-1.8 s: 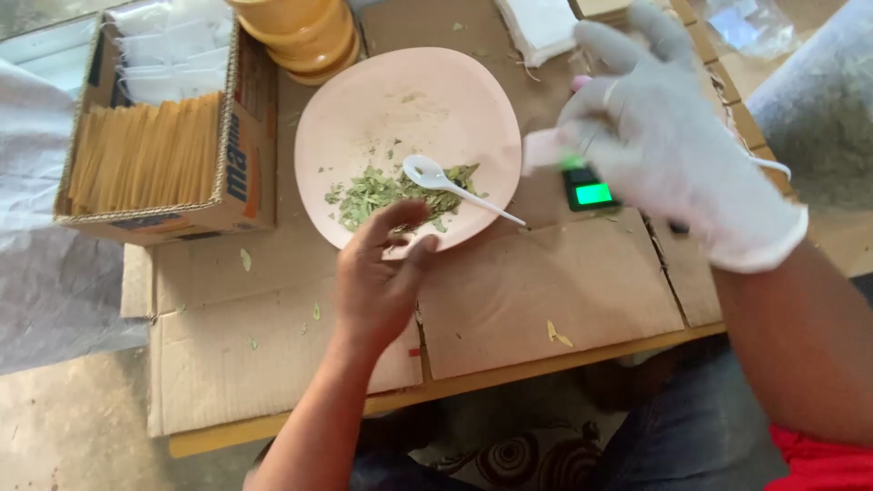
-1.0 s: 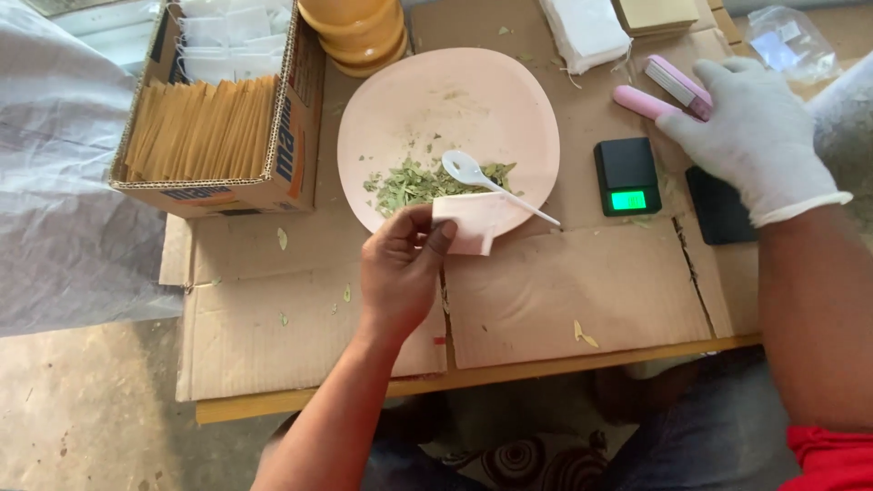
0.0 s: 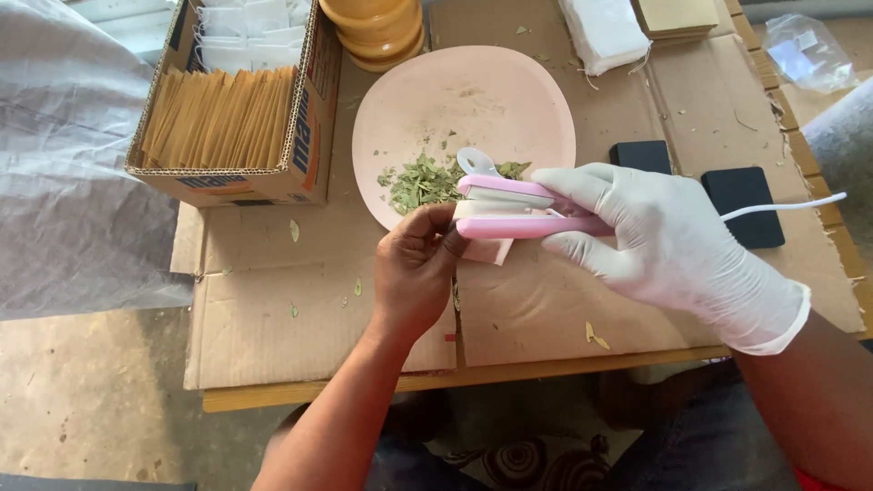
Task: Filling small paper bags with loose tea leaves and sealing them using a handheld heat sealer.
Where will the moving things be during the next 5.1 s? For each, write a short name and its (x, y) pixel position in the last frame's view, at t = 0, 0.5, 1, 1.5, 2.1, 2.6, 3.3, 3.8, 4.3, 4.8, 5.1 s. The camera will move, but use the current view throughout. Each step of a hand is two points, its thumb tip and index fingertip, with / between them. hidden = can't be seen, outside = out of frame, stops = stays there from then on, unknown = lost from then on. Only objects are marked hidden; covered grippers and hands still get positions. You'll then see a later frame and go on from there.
left hand: (467, 226)/(469, 214) (471, 228)/(471, 212) (472, 229)/(473, 214) (474, 231)/(475, 216) (473, 232)/(474, 223) (477, 235)/(475, 221) (490, 245)/(478, 243) (489, 246)/(476, 249) stops
right hand: (550, 243)/(535, 177) (542, 241)/(532, 183) (536, 237)/(530, 186) (535, 238)/(530, 186) (534, 234)/(532, 188) (538, 228)/(539, 180) stops

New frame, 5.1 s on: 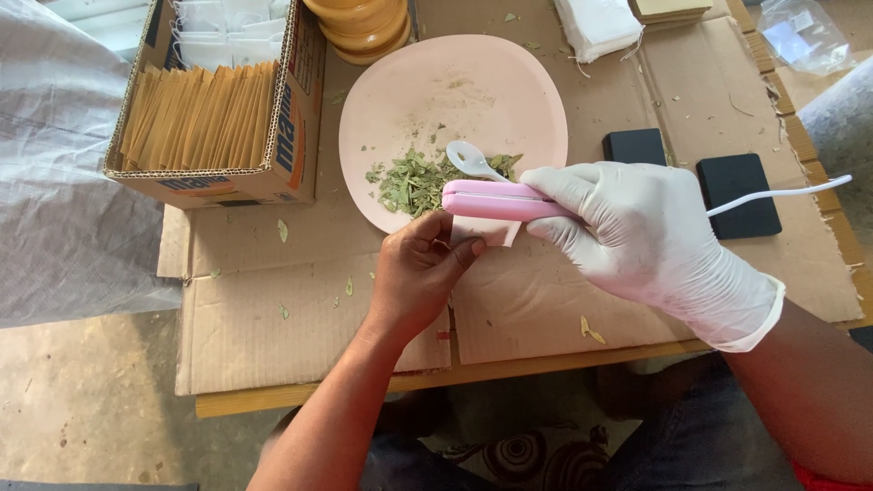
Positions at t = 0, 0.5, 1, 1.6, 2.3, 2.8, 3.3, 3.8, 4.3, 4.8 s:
white filled tea bag: (486, 229) (485, 229) (486, 230) (485, 231) (485, 231) (486, 231) (485, 232) (486, 232) (469, 230) (438, 244)
pink handheld heat sealer: (528, 203) (527, 204) (528, 204) (527, 205) (527, 205) (528, 206) (528, 207) (527, 207) (544, 178) (693, 86)
left hand: (480, 242)/(465, 247) (480, 243)/(464, 248) (481, 242)/(462, 251) (480, 242)/(456, 254) (481, 243)/(459, 255) (480, 243)/(455, 257) (480, 243)/(452, 257) (479, 244)/(464, 250) (461, 230)/(462, 226) (431, 244)/(431, 255)
right hand: (532, 219)/(530, 171) (531, 219)/(529, 170) (532, 220)/(529, 172) (533, 220)/(530, 172) (533, 220)/(528, 173) (533, 220)/(529, 172) (531, 222)/(528, 175) (532, 224)/(527, 176) (546, 212)/(529, 168) (690, 106)/(721, 98)

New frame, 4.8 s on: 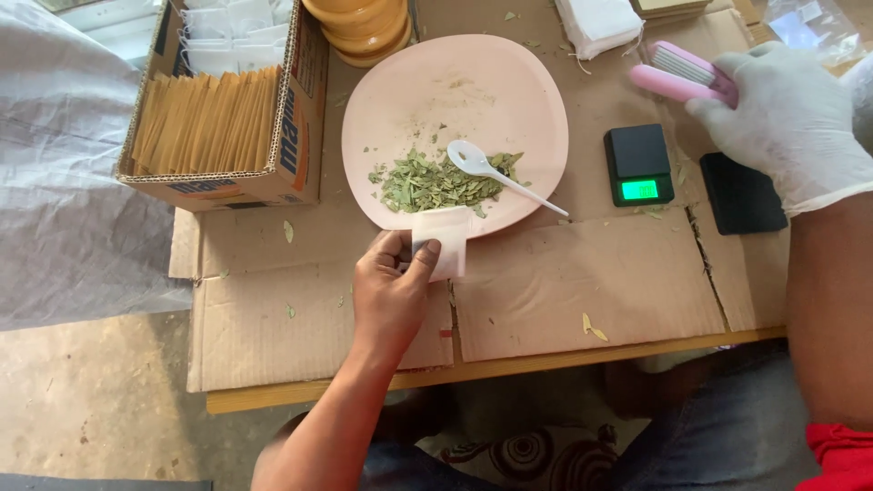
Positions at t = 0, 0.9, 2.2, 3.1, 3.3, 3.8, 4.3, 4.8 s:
white filled tea bag: (441, 243) (425, 238) (424, 252) stops
pink handheld heat sealer: (696, 80) (693, 85) (705, 101) stops
brown paper pouch: hidden (675, 2) outside (525, 76) (453, 137) (456, 145) (450, 163) (445, 157)
left hand: (434, 243)/(434, 254) (402, 235)/(387, 207) (488, 92)/(473, 73) (528, 90)/(517, 35) (447, 131)/(438, 122) (441, 144)/(439, 114) (438, 153)/(428, 122) (437, 148)/(424, 137)
right hand: (694, 101)/(726, 92) (691, 70)/(722, 38) (702, 22)/(684, 28) (555, 74)/(565, 50) (493, 132)/(489, 106) (493, 153)/(485, 111) (487, 166)/(484, 130) (482, 158)/(467, 126)

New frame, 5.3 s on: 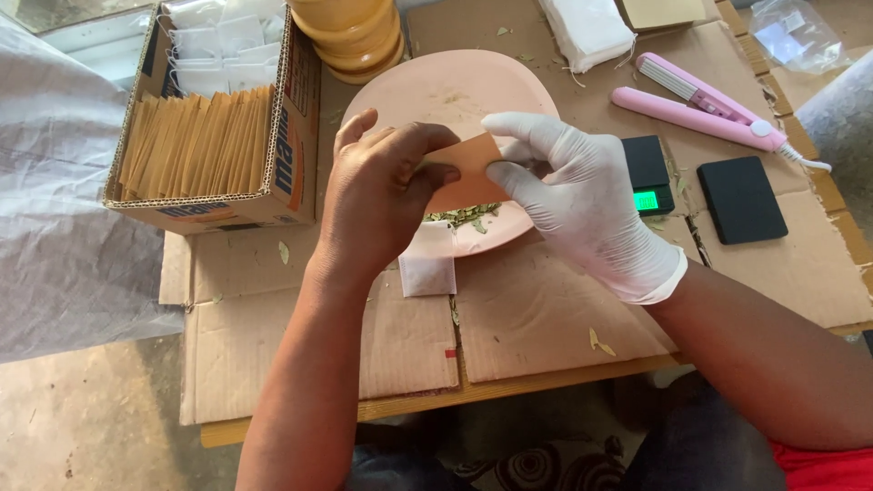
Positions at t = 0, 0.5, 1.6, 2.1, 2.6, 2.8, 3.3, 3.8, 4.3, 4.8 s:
brown paper pouch: (460, 172) (462, 176) (471, 177) (461, 172) (461, 183) (460, 184) (459, 193) (459, 192) (471, 188) (479, 187)
left hand: (451, 167)/(447, 147) (466, 185)/(464, 147) (474, 158)/(478, 136) (444, 144)/(463, 134) (441, 152)/(464, 137) (439, 146)/(465, 142) (438, 158)/(472, 148) (440, 155)/(474, 146) (456, 157)/(478, 149) (467, 151)/(481, 150)
right hand: (493, 168)/(487, 125) (491, 170)/(491, 124) (488, 172)/(505, 167) (486, 182)/(488, 167) (497, 172)/(491, 172) (496, 175)/(491, 171) (492, 190)/(490, 182) (488, 199)/(488, 181) (500, 184)/(501, 169) (495, 183)/(504, 156)

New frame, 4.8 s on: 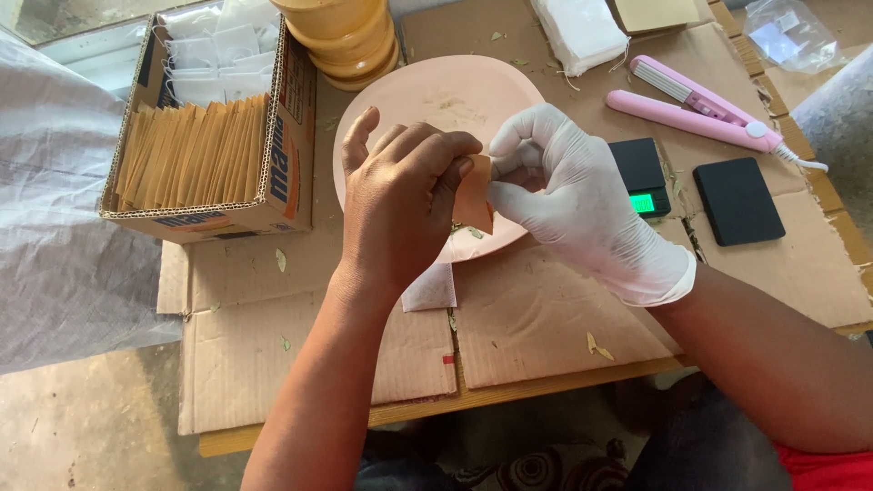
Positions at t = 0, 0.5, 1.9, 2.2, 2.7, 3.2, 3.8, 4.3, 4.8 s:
brown paper pouch: (471, 192) (473, 196) (461, 168) (463, 186) (464, 179) (445, 140) (454, 157) (452, 166) (447, 145)
left hand: (459, 157)/(473, 155) (461, 165)/(477, 162) (474, 215)/(458, 129) (406, 199)/(451, 149) (423, 175)/(445, 164) (426, 119)/(411, 90) (417, 126)/(411, 113) (400, 129)/(402, 117) (396, 165)/(396, 65)
right hand: (487, 188)/(495, 161) (496, 188)/(478, 142) (506, 162)/(487, 155) (512, 172)/(462, 157) (516, 162)/(486, 151) (509, 148)/(478, 133) (489, 173)/(462, 189) (525, 151)/(477, 154) (529, 153)/(492, 131)

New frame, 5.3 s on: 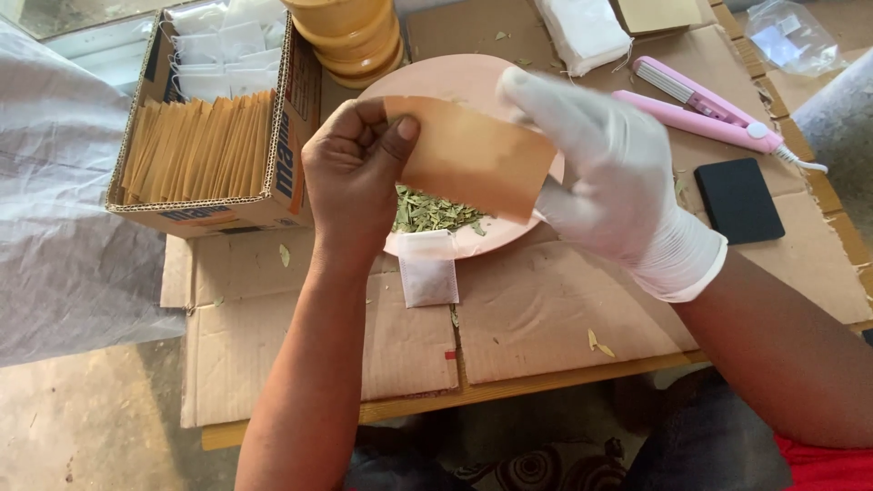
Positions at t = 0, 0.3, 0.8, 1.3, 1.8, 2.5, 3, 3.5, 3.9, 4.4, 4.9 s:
brown paper pouch: (467, 155) (451, 172) (446, 162) (454, 172) (452, 170) (486, 198) (485, 218) (471, 209) (453, 199) (393, 182) (377, 202)
left hand: (412, 121)/(408, 110) (413, 120)/(417, 104) (437, 150)/(393, 54) (451, 164)/(390, 75) (433, 154)/(377, 83) (469, 246)/(474, 119) (477, 258)/(506, 157) (460, 246)/(483, 150) (450, 229)/(463, 138) (405, 214)/(400, 128) (387, 240)/(382, 149)
right hand: (509, 152)/(514, 81) (490, 176)/(453, 178) (504, 167)/(467, 154) (502, 168)/(489, 143) (530, 161)/(503, 120) (550, 192)/(496, 112) (506, 188)/(503, 81) (492, 197)/(480, 92) (477, 188)/(491, 77) (445, 233)/(435, 195) (418, 253)/(449, 244)

